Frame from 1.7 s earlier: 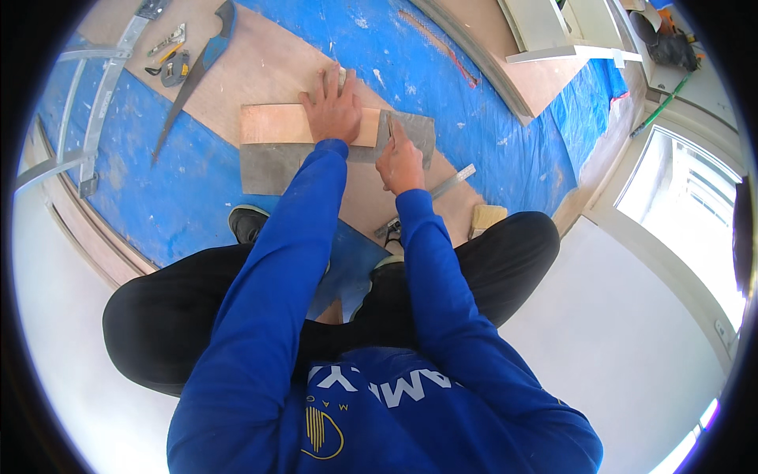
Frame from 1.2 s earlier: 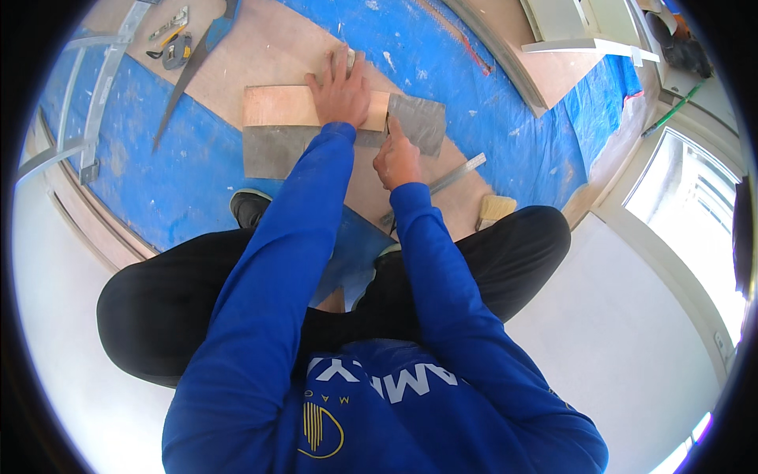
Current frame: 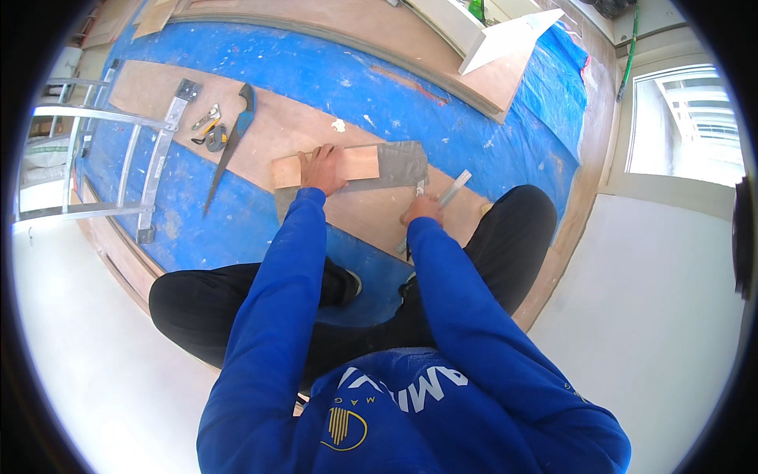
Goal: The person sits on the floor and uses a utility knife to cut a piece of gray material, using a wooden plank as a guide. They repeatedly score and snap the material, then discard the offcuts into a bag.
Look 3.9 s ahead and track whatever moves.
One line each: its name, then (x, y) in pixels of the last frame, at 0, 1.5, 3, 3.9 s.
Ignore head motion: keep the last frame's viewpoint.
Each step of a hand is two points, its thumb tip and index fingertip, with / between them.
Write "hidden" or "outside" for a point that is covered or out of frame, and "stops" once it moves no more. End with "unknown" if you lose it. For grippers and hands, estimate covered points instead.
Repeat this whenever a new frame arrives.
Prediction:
gray marbled sheet: (385, 172) (345, 172) (345, 179) (338, 110)
short wooden plank: (327, 166) (378, 228) stops
utility knife: (420, 192) (421, 230) stops
left hand: (344, 184)/(339, 148) (294, 194)/(298, 135) (339, 129)/(344, 119) (322, 123)/(324, 113)
right hand: (411, 214)/(437, 200) (399, 138)/(396, 123) (364, 177)/(356, 158) (370, 115)/(368, 100)

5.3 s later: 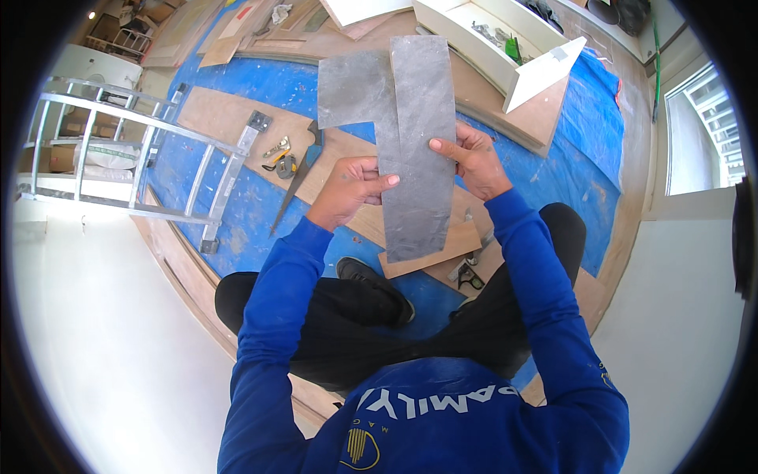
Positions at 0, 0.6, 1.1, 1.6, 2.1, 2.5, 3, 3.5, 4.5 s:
gray marbled sheet: (412, 145) (408, 141) (413, 148) (409, 139) (408, 136) (407, 133) (407, 140) (408, 145) (417, 187)
left hand: (396, 177)/(401, 169) (388, 171)/(379, 172) (395, 175)/(395, 156) (388, 171)/(382, 157) (388, 169)/(383, 154) (388, 171)/(376, 162) (389, 169)/(387, 153) (389, 168)/(387, 152) (403, 177)/(411, 146)
right hand: (430, 146)/(424, 128) (418, 165)/(420, 146) (429, 156)/(422, 138) (420, 165)/(415, 147) (420, 164)/(415, 146) (415, 164)/(414, 149) (418, 162)/(414, 146) (422, 161)/(414, 144) (434, 196)/(430, 180)

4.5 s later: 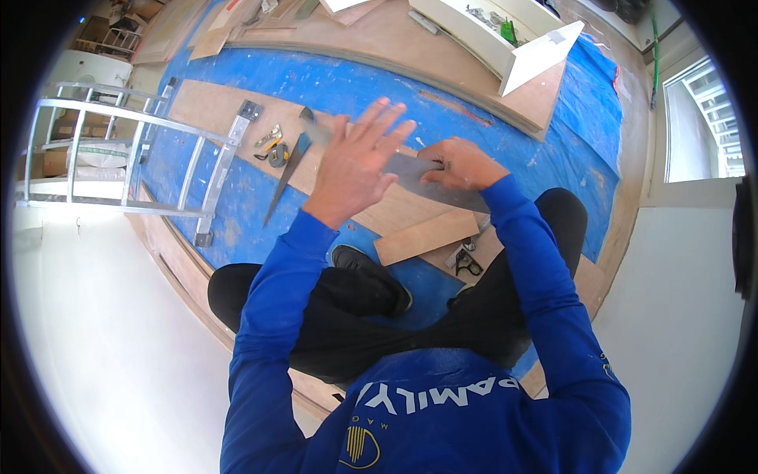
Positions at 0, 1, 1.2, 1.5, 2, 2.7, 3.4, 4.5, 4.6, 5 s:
gray marbled sheet: (410, 172) (361, 186) (367, 187) (386, 176) (390, 192) (403, 194) stops
short wooden plank: (428, 236) (426, 234) (438, 230) (487, 192) (401, 227) (381, 205) (386, 206) stops
utility knife: (468, 244) (468, 244) (468, 244) (468, 244) (478, 227) (487, 212) (480, 217) (432, 220) stops
left hand: (395, 161)/(403, 129) (342, 191)/(339, 192) (348, 189)/(346, 189) (370, 179)/(370, 176) (388, 209)/(382, 218) (400, 196)/(356, 195) stops
right hand: (428, 181)/(423, 164) (461, 230)/(472, 222) (480, 221)/(481, 209) (529, 152)/(530, 138) (404, 171)/(411, 172) (470, 212)/(499, 203) (461, 231)/(490, 221) (420, 239)/(435, 237) stops

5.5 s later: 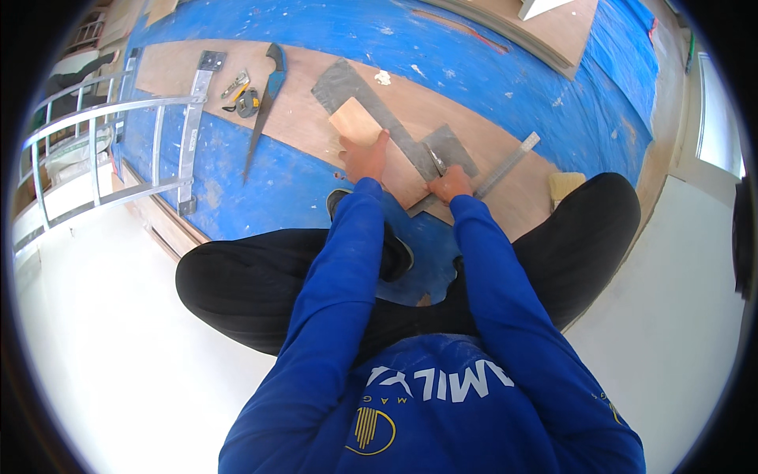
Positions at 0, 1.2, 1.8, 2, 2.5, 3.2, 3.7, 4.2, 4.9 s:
utility knife: (436, 161) (444, 161) (425, 128) (385, 108) (374, 107) (392, 125) (394, 127) (394, 97) (371, 103)
left hand: (387, 133)/(339, 139) (391, 131)/(345, 137) (370, 125)/(351, 110) (373, 126)/(353, 110) stops
right hand: (425, 185)/(446, 178) (431, 185)/(449, 182) (426, 142)/(431, 126) (389, 119)/(387, 99) (379, 117)/(377, 98) (401, 142)/(396, 121) (399, 135)/(395, 118) (406, 113)/(395, 87) (380, 125)/(379, 98)

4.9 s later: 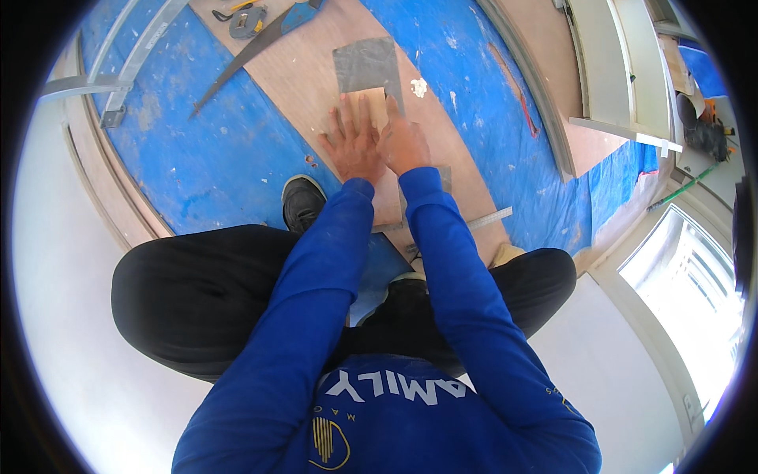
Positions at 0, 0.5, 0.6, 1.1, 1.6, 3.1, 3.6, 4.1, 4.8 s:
gray marbled sheet: (384, 73) (384, 73) (384, 73) (384, 73) (385, 140) (483, 203) (482, 201) (480, 220) (484, 203)
short wooden plank: (372, 155) (372, 156) (376, 156) (378, 150) (328, 134) hidden hidden hidden hidden
utility knife: (387, 102) (394, 135) (408, 150) (467, 163) (459, 167) (566, 270) (551, 264) (547, 272) (526, 250)
left hand: (377, 127)/(363, 98) (371, 122)/(363, 97) (373, 124)/(366, 98) (399, 151)/(358, 109) (340, 125)/(304, 107) (503, 272)/(512, 225) (503, 275)/(513, 229) (500, 276)/(512, 240) (500, 264)/(501, 232)
right hand: (384, 130)/(396, 99) (395, 152)/(398, 123) (405, 161)/(413, 135) (445, 176)/(469, 172) (435, 186)/(448, 178) (537, 277)/(535, 266) (518, 274)/(517, 261) (514, 289)/(523, 247) (504, 249)/(504, 238)

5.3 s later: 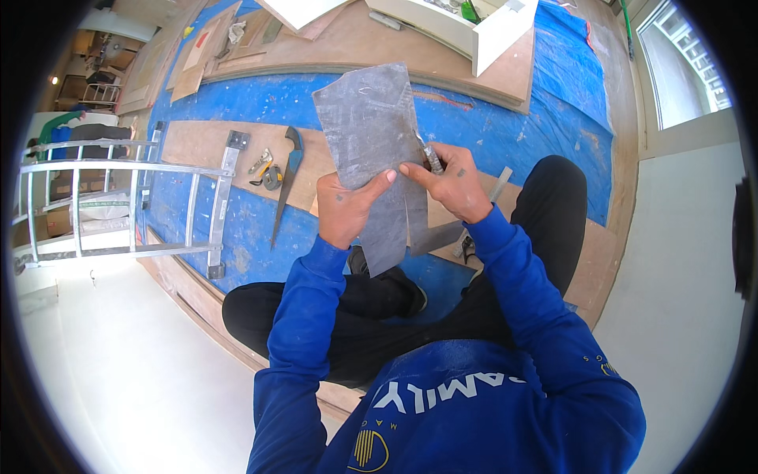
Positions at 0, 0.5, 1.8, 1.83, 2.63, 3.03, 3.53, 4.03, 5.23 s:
gray marbled sheet: (381, 164) (383, 169) (394, 180) (392, 182) (385, 188) (398, 200) (407, 203) stops
short wooden plank: hidden hidden (351, 220) (351, 220) (358, 222) (360, 210) (381, 210) stops
utility knife: (431, 156) (436, 153) (452, 135) (455, 135) (419, 169) (426, 185) (423, 195) stops
left hand: (392, 173)/(385, 164) (389, 181)/(382, 154) (377, 176)/(379, 171) (375, 175)/(378, 171) (361, 212)/(334, 226) (370, 201)/(343, 217) (394, 203)/(357, 213) stops
right hand: (405, 168)/(417, 169) (408, 169)/(419, 176) (433, 143)/(444, 142) (437, 141)/(447, 140) (419, 177)/(419, 167) (427, 202)/(434, 183) (421, 211)/(431, 193) stops

